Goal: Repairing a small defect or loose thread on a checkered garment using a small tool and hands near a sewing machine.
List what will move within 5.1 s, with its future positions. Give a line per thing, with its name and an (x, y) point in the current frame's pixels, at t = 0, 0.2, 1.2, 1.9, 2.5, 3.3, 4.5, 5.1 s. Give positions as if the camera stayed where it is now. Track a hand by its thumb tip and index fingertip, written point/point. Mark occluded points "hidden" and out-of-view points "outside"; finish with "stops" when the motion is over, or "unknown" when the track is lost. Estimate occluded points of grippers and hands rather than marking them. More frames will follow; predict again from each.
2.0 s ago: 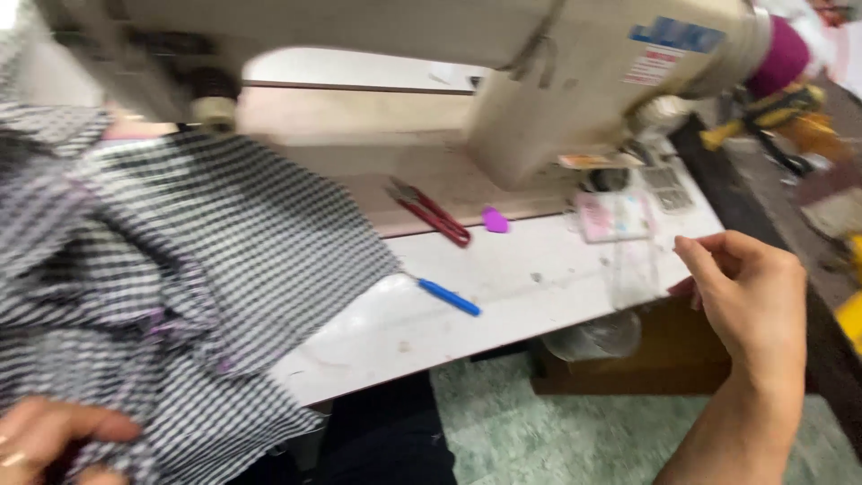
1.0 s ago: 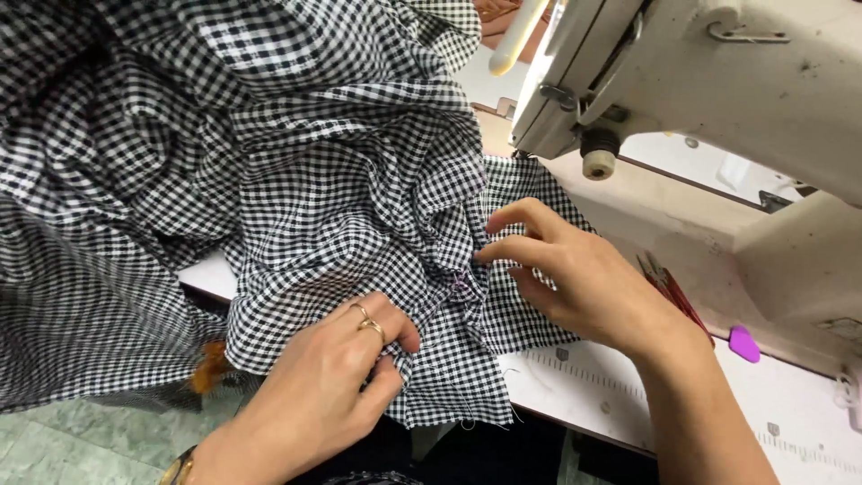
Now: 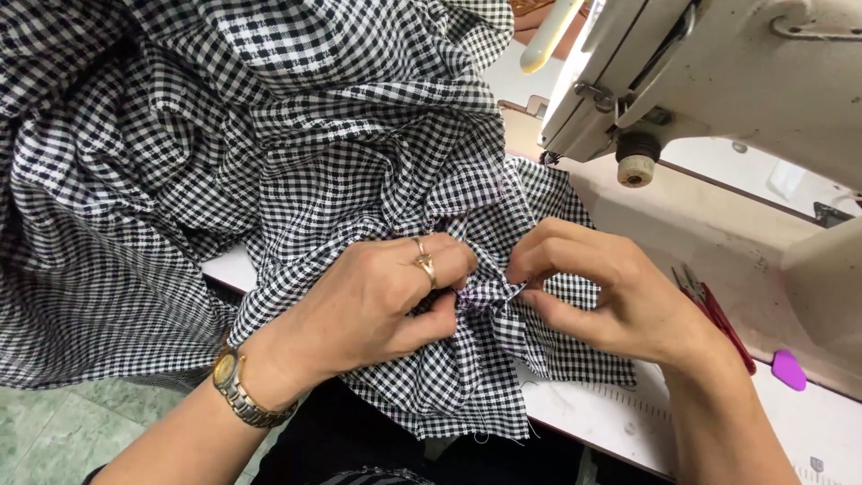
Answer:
left hand: (449, 292)/(445, 290) (444, 286)/(456, 282) (456, 298)/(455, 293) (487, 322)/(481, 300) (478, 309)/(477, 310) (476, 308)/(460, 320) (408, 336)/(434, 305) (494, 311)/(484, 287)
right hand: (528, 295)/(516, 290) (514, 301)/(507, 292) (517, 290)/(517, 290) (523, 285)/(523, 281) (525, 286)/(525, 285) (493, 309)/(483, 294) (506, 300)/(509, 298) (507, 299)/(511, 296)

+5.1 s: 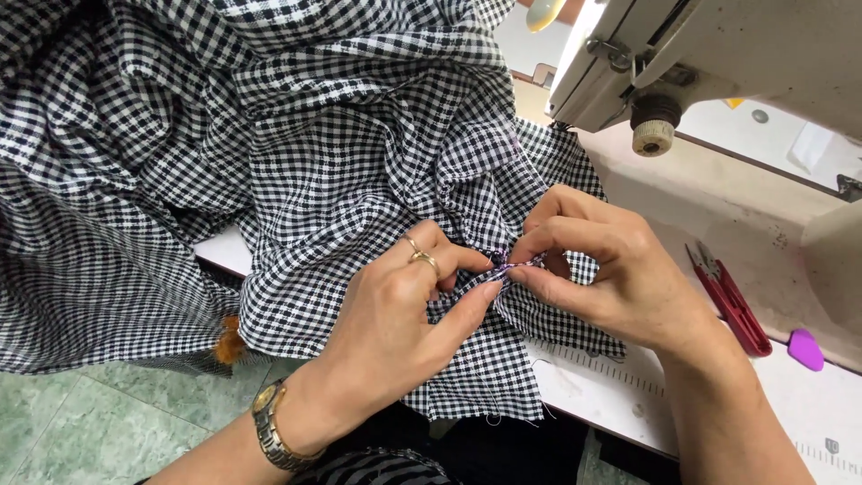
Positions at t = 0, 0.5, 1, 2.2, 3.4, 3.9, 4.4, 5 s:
black and white checkered garment: (296, 179) (298, 181) (297, 181) (309, 175) (331, 171) (328, 168) (310, 178) (294, 181)
left hand: (495, 289)/(485, 264) (499, 280)/(484, 262) (497, 275)/(486, 263) (499, 270)/(494, 261) (509, 256)/(494, 289) (490, 258)/(494, 247) (528, 379)/(553, 334) (499, 362)/(501, 379)
right hand: (509, 276)/(514, 273) (508, 275)/(515, 271) (508, 275)/(516, 273) (518, 270)/(529, 274) (524, 264)/(540, 270) (524, 265)/(536, 268) (530, 249)/(536, 253) (526, 274)/(532, 281)

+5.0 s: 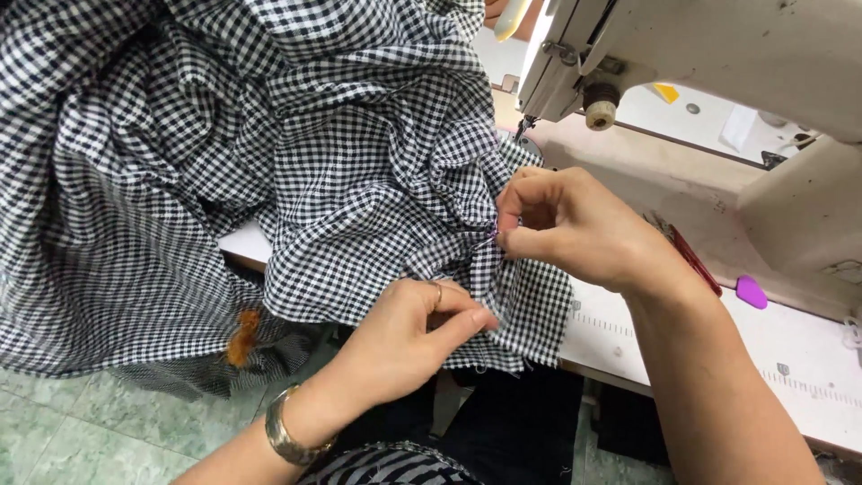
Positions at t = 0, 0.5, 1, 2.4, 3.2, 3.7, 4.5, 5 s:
black and white checkered garment: (310, 175) (312, 175) (313, 173) (327, 169) stops
left hand: (489, 314)/(492, 333) (426, 244)/(461, 217) (490, 245)/(479, 225) (487, 236)/(486, 233) (488, 235)/(486, 233) (485, 232)/(484, 229) (484, 230)/(489, 231) (490, 236)/(489, 232)

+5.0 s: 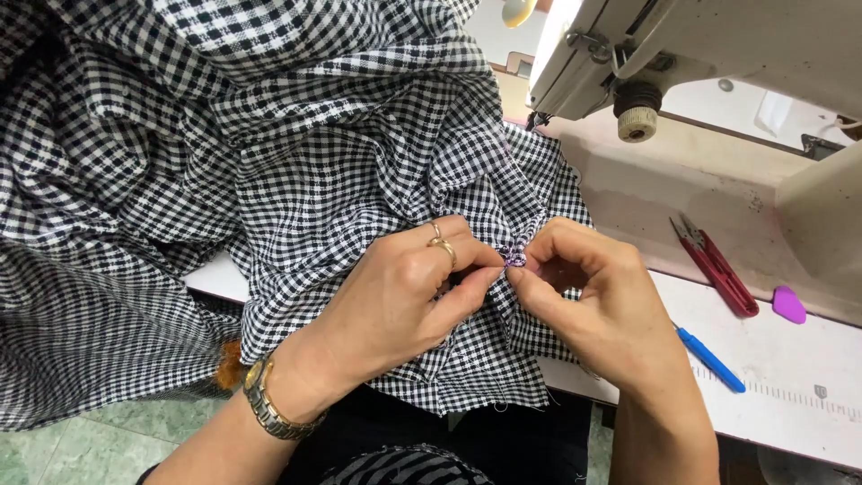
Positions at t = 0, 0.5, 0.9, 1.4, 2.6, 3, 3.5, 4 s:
left hand: (497, 274)/(496, 267) (500, 283)/(487, 273) (500, 276)/(490, 263) (500, 282)/(485, 279) (482, 283)/(472, 275) (469, 285)/(465, 277) (480, 306)/(480, 288) (496, 280)/(473, 287)
right hand: (516, 274)/(537, 289) (515, 274)/(533, 288) (515, 277)/(531, 291) (507, 283)/(530, 296) (521, 288)/(506, 256) (510, 285)/(500, 275) (514, 284)/(507, 272) (517, 277)/(512, 268)

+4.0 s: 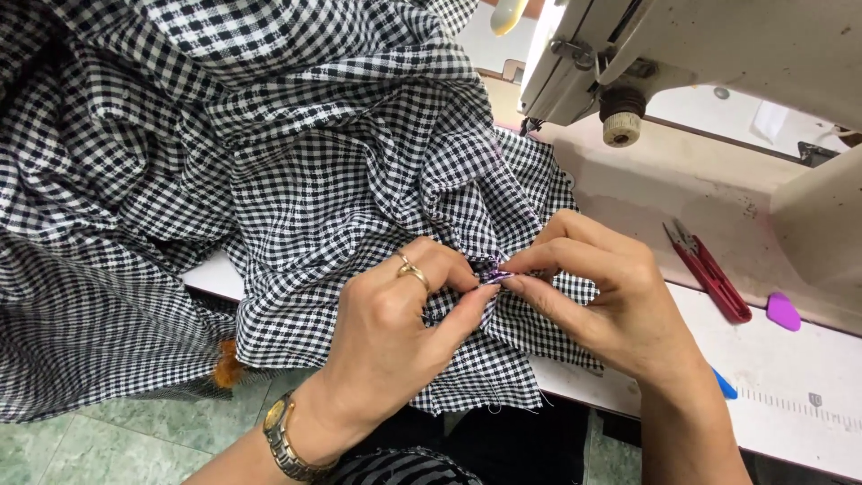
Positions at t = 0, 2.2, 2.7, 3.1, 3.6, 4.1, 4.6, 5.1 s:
black and white checkered garment: (283, 202) hidden (365, 109) (276, 174) (278, 177) (274, 181) (278, 176) (281, 177)
thin metal sewing pin: hidden outside outside (654, 243) (493, 315) (489, 304) (503, 295) (495, 294)
right hand: (509, 281)/(504, 272) outside outside unknown

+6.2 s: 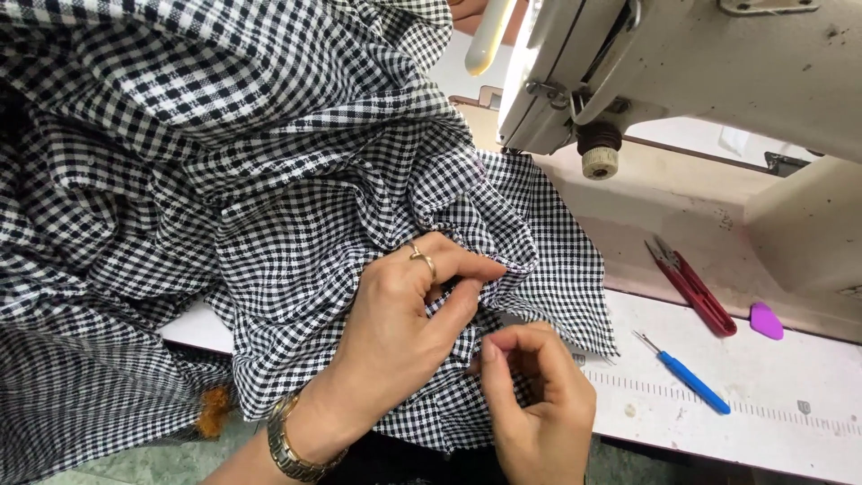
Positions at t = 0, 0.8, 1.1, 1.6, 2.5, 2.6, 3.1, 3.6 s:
thin metal sewing pin: (482, 333) (491, 316) (490, 320) (490, 322) (515, 336) (493, 347) (476, 325) (484, 324)
left hand: (475, 278)/(501, 274) (466, 292)/(503, 276) (479, 299)/(500, 276) (468, 287)/(500, 273) (466, 290)/(499, 273) (467, 289)/(500, 272) (466, 292)/(499, 276) (472, 297)/(498, 279)
right hand: (489, 346)/(486, 352) (499, 330)/(496, 337) (494, 335)/(494, 339) (495, 336)/(495, 344) (520, 349)/(521, 355) (496, 358)/(498, 364) (484, 338)/(483, 346) (489, 337)/(490, 345)

